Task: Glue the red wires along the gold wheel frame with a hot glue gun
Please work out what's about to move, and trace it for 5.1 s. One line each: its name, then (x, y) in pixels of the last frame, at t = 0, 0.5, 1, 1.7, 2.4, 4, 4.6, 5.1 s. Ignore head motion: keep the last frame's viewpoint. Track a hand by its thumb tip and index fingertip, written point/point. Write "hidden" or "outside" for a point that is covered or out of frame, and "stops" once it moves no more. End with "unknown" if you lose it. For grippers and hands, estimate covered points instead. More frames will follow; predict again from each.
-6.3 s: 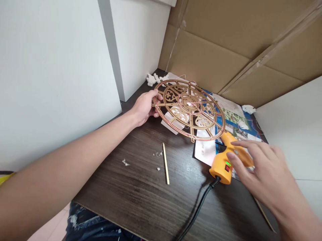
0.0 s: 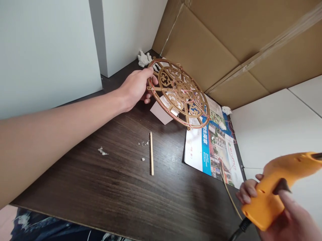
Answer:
gold wheel frame with red wires: (179, 92) (179, 92) (180, 93) (180, 93) (189, 91) (194, 93) stops
yellow hot glue gun: (277, 182) (249, 169) (246, 168) (246, 150) (245, 124) (261, 159) (249, 155) (244, 157)
left hand: (152, 70)/(156, 82) (153, 69)/(156, 83) (153, 69)/(156, 84) (154, 69)/(156, 84) (171, 84)/(155, 86) (195, 148)/(182, 155) (202, 121)/(198, 126) (200, 133)/(195, 129)
right hand: (267, 183)/(253, 181) (219, 169)/(252, 184) (221, 170)/(251, 185) unknown

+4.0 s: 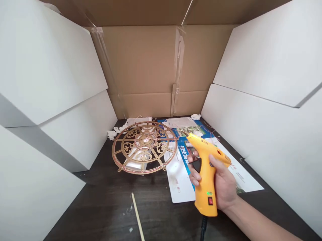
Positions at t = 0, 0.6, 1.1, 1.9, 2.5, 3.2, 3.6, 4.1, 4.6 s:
gold wheel frame with red wires: (145, 145) (145, 145) (142, 147) (148, 129) (155, 130) (157, 130) (159, 127) (161, 126) (157, 132)
yellow hot glue gun: (207, 167) (202, 168) (196, 174) (196, 175) (197, 177) (194, 180) stops
left hand: (139, 206)/(153, 206) (157, 163)/(162, 163) (157, 176)/(157, 171) (153, 177)/(157, 173) (154, 177)/(159, 175) (159, 181)/(161, 180) (155, 174)/(155, 172) (154, 175)/(150, 171) (155, 178)/(153, 170)
right hand: (207, 156)/(195, 156) (202, 156)/(191, 158) (198, 161)/(186, 165) (200, 170)/(186, 164) (202, 173)/(188, 164) (200, 176)/(184, 163) (198, 176)/(178, 168) (200, 177)/(180, 168) (198, 173)/(183, 164)

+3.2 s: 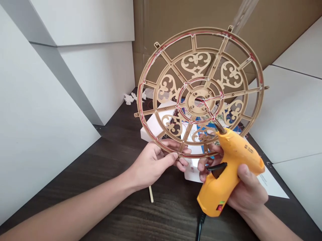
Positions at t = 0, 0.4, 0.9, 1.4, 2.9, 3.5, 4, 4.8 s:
gold wheel frame with red wires: (200, 98) (202, 96) (205, 95) (195, 103) (192, 106) (204, 103) (205, 99) (203, 101)
left hand: (187, 155)/(186, 155) (181, 148)/(180, 146) (179, 149)/(174, 143) (179, 152)/(178, 143) (184, 157)/(189, 145) (174, 141)/(168, 125) (148, 113)/(157, 110) (151, 120)/(154, 118)
right hand: (244, 166)/(218, 146) (241, 165)/(210, 149) (242, 166)/(209, 150) (239, 162)/(216, 147) (239, 161)/(217, 150) (238, 160)/(221, 144) (241, 162)/(223, 146) (241, 161)/(225, 142)

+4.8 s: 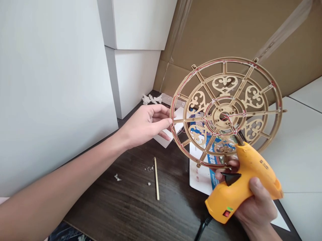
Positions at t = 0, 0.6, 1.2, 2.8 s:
gold wheel frame with red wires: (225, 114) (226, 113) (221, 114) (195, 130)
left hand: (176, 122)/(177, 121) (171, 130)/(173, 125) (170, 130)/(174, 125) (161, 160)/(172, 156)
right hand: (253, 177)/(237, 157) (251, 178)/(237, 157) (251, 178)/(237, 158) (255, 176)/(231, 163)

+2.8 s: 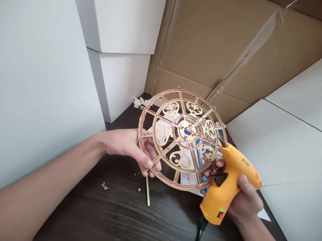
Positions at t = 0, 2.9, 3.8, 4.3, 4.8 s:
gold wheel frame with red wires: (185, 135) (173, 106) stops
yellow hot glue gun: (231, 179) hidden hidden hidden (215, 187)
left hand: (151, 168)/(162, 162) (177, 144)/(189, 143) (174, 144)/(187, 142) (173, 142)/(185, 141) (172, 143)/(185, 141)

